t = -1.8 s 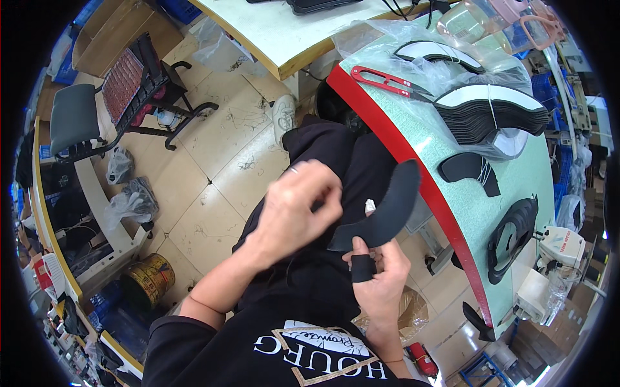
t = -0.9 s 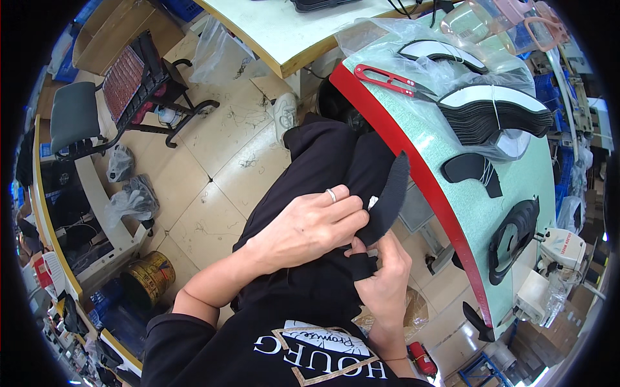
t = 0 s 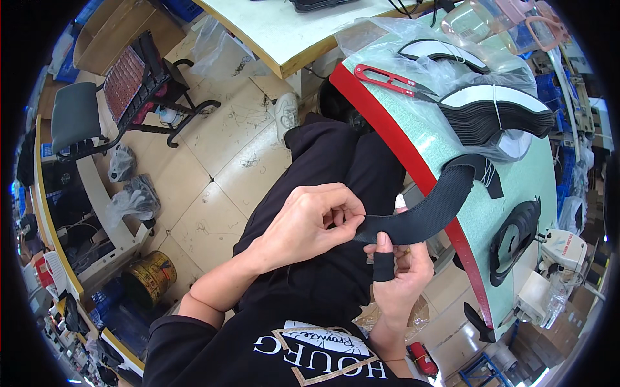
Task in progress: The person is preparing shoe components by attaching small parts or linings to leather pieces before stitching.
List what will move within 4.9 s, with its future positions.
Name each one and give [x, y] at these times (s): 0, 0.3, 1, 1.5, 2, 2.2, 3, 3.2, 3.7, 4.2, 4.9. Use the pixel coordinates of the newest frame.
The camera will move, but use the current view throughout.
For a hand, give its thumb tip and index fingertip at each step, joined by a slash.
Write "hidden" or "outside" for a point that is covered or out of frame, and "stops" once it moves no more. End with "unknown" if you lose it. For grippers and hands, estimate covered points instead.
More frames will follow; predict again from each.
curved black piece with white backing: [431, 215] [433, 217] [434, 215] [434, 217] [436, 229] [437, 235] [439, 238] [439, 238] [446, 240] [448, 238] [439, 233]
left hand: [353, 220]/[356, 216] [345, 206]/[347, 202] [352, 219]/[355, 217] [354, 217]/[355, 214] [354, 226]/[357, 221] [347, 220]/[351, 216] [358, 223]/[361, 217] [356, 222]/[355, 217] [358, 221]/[360, 215] [342, 207]/[342, 203] [354, 218]/[358, 214]
right hand: [379, 235]/[396, 210] [384, 234]/[400, 210] [380, 234]/[397, 210] [379, 233]/[397, 210] [387, 235]/[406, 212] [390, 235]/[410, 214] [385, 231]/[390, 221] [383, 232]/[387, 222] [389, 230]/[396, 222] [389, 231]/[397, 221] [379, 231]/[388, 218]

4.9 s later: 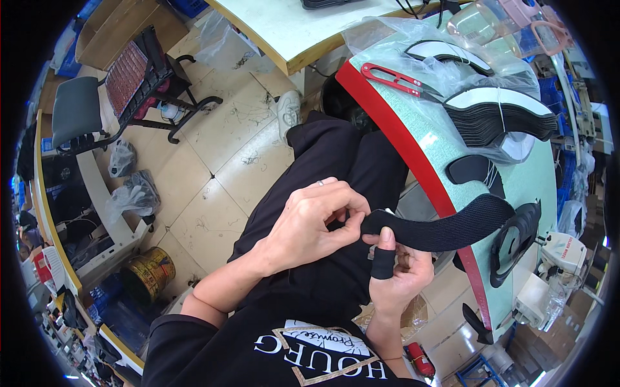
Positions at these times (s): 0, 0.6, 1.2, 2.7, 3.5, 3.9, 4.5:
curved black piece with white backing: [442, 233] [437, 237] [437, 240] [395, 227] [416, 255] [375, 213] [324, 195]
left hand: [356, 217]/[361, 213] [357, 215]/[359, 212] [360, 216]/[364, 210] [346, 229]/[345, 226] [412, 216]/[435, 207] [382, 207]/[387, 198] [354, 200]/[363, 204]
right hand: [381, 231]/[390, 218] [380, 230]/[387, 220] [382, 228]/[389, 220] [412, 222]/[418, 207] [411, 225]/[402, 231] [382, 220]/[422, 196] [497, 277]/[507, 269]

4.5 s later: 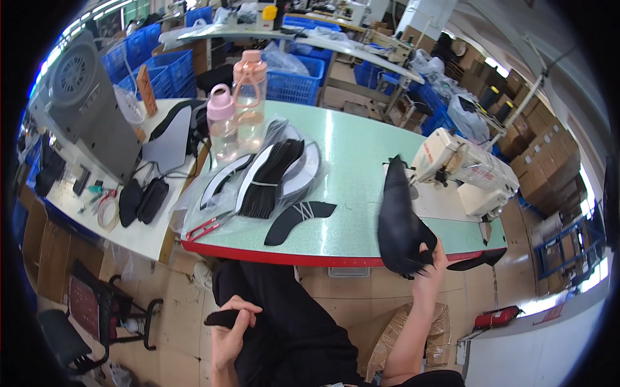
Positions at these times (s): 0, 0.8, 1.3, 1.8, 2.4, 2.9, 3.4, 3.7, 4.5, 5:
curved black piece with white backing: [231, 318] [204, 313] [216, 324] [215, 315] [225, 338] [220, 317] [215, 318] [223, 315] [241, 335] [233, 348]
black leather shoe upper: [402, 223] [263, 308] [252, 331] [260, 339] [234, 305] [263, 332] [266, 336] [271, 337] [265, 310] [261, 301]
left hand: [249, 309]/[258, 307] [218, 295]/[219, 293] [231, 307]/[233, 304] [239, 305]/[247, 312] [251, 325]/[234, 297] [236, 304]/[237, 300] [238, 312]/[247, 313] [244, 305]/[251, 312] [246, 322]/[240, 301] [249, 319]/[241, 314]
right hand: [419, 243]/[423, 229] [312, 281]/[309, 252] [262, 299]/[251, 286] [269, 287]/[255, 279] [271, 323]/[268, 278] [270, 302]/[260, 300] [286, 303]/[274, 310] [287, 304]/[270, 307] [276, 298]/[265, 295] [284, 290]/[270, 286]

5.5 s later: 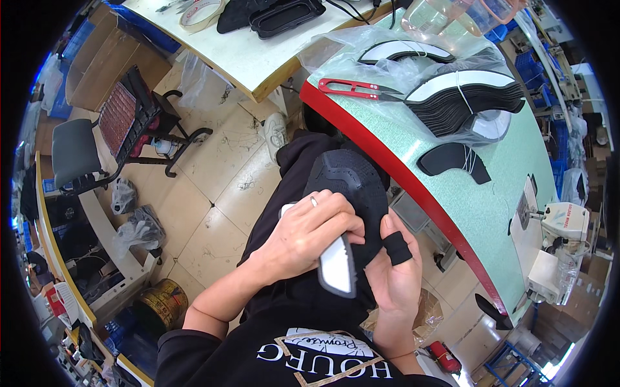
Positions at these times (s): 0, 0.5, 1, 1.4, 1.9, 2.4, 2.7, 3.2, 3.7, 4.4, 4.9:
curved black piece with white backing: [333, 254] [344, 272] [250, 209] [307, 230] [264, 190] [240, 179] [237, 190] [233, 206] [227, 234] [255, 251] [166, 143]
black leather shoe upper: [351, 198] [351, 195] [353, 213] [359, 220] [342, 235] [322, 210] [335, 235] [335, 254] [270, 224] [257, 127] [252, 155]
left hand: [354, 242]/[356, 229] [363, 257]/[372, 246] [311, 183]/[302, 185] [335, 192]/[332, 184] [313, 183]/[310, 190] [268, 162]/[268, 159] [313, 193]/[318, 193] [282, 176]/[286, 194] [252, 219]/[262, 228] [272, 243]/[282, 251] [184, 150]/[199, 153]
right hand: [389, 221]/[373, 202] [397, 218]/[377, 198] [411, 222]/[394, 200] [409, 222]/[389, 201] [407, 227]/[390, 203] [363, 233]/[365, 211] [357, 255]/[357, 232] [369, 249]/[371, 230] [285, 188]/[281, 177] [268, 92]/[276, 89] [266, 132]/[280, 125]

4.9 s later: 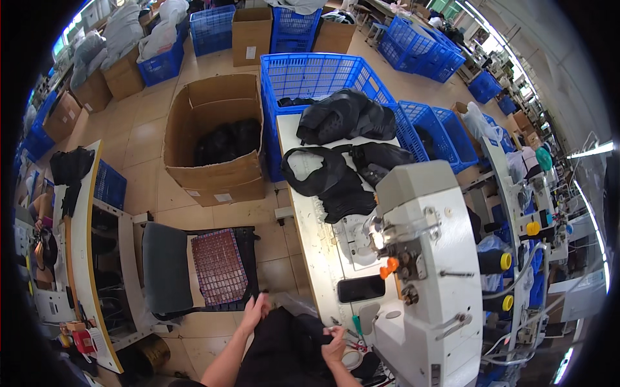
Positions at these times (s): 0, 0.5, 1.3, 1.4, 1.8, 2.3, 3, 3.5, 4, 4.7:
curved black piece with white backing: [263, 301] [358, 205] [365, 198] stops
black leather shoe upper: [308, 334] [300, 319] [282, 365] [275, 370] [272, 355] [285, 339] [287, 308] [275, 298] [275, 287] [269, 270]
black leather shoe upper: [316, 170] [316, 170] [358, 145] [374, 138] [379, 166] [378, 169] [378, 169] [378, 169] hidden hidden
left hand: [261, 294]/[267, 298] [354, 218]/[351, 202] [330, 156]/[330, 141] [353, 144]/[356, 130] [358, 159]/[367, 152] [339, 203]/[343, 202] [362, 201]/[369, 201] [384, 191]/[396, 186] [391, 190]/[401, 184] [389, 197]/[401, 188]
right hand: [325, 328]/[335, 328] [322, 313]/[331, 314] [315, 386]/[316, 386] outside [284, 383]/[288, 381] [312, 364]/[316, 368] [309, 333]/[316, 336] [296, 321]/[303, 323] [291, 301]/[295, 303] [283, 280]/[291, 283]

